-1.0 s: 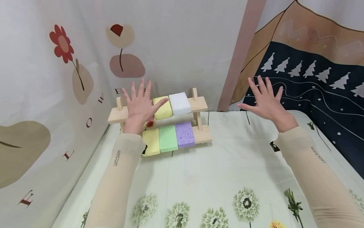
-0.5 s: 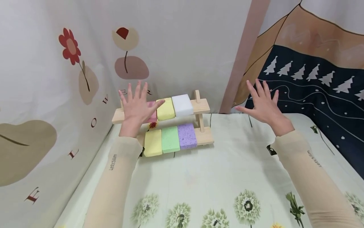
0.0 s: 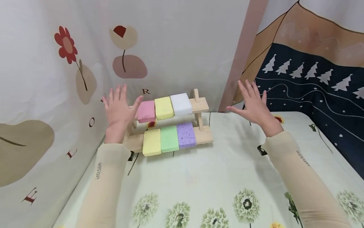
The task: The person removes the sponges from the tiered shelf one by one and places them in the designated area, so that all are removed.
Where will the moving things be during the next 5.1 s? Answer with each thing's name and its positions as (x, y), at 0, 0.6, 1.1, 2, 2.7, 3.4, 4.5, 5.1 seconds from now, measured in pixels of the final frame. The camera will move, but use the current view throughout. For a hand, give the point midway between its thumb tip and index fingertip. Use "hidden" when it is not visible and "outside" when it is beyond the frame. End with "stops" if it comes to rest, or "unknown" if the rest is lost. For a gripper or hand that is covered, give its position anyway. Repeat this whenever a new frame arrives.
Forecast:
left hand: (128, 90) (104, 99) (103, 108) (103, 127) (113, 136) (116, 139) stops
right hand: (229, 95) (221, 97) (216, 100) (203, 105) (195, 108) (186, 111) stops

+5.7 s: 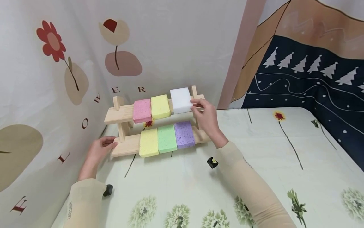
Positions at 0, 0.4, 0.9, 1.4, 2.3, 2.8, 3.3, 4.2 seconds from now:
white sponge: (181, 100) (186, 98) (193, 96) (202, 95) (216, 98) (222, 105) (224, 109) (224, 114)
right hand: (186, 105) (191, 103) (198, 101) (207, 100) (221, 103) (227, 110) (230, 114) (229, 118)

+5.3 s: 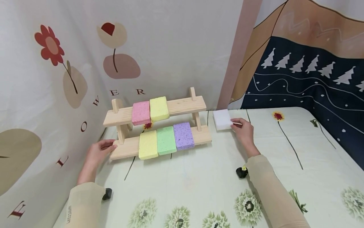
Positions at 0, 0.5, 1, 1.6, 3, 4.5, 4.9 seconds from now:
right hand: (228, 123) (228, 124) (229, 126) (230, 122) (219, 117) (199, 114) (190, 114)

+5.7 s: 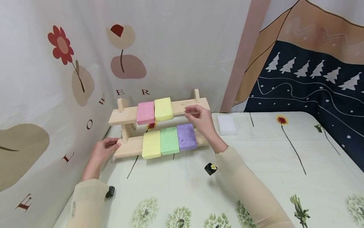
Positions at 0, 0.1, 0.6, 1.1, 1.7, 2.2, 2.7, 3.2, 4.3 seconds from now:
yellow sponge: (163, 109) (163, 109) (163, 109) (163, 109) (166, 110) (169, 109) (173, 106) (179, 104) (198, 98)
right hand: (181, 112) (179, 112) (170, 112) (165, 112) (169, 112) (173, 111) (177, 110) (183, 108) (202, 103)

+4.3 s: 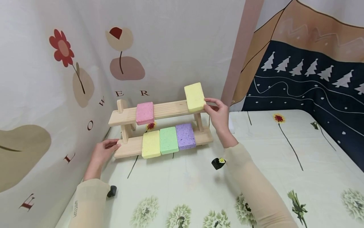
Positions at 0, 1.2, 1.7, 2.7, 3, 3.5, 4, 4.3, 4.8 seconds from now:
yellow sponge: (195, 98) (222, 99) (233, 103) (243, 114) (243, 120) (243, 122) stops
right hand: (200, 102) (228, 105) (238, 109) (248, 120) (248, 125) (248, 127) (249, 128) (250, 128) (251, 122)

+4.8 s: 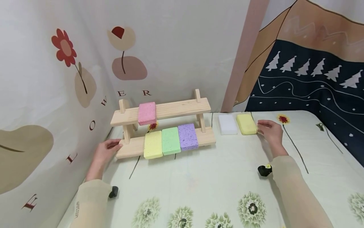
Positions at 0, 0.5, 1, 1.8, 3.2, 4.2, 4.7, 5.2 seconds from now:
pink sponge: (147, 113) (147, 113) (147, 113) (147, 113) (147, 114) (151, 112) (169, 107) (188, 105)
right hand: (255, 123) (247, 112) (224, 105) (186, 105) (150, 114) (155, 114) (175, 110) (194, 108)

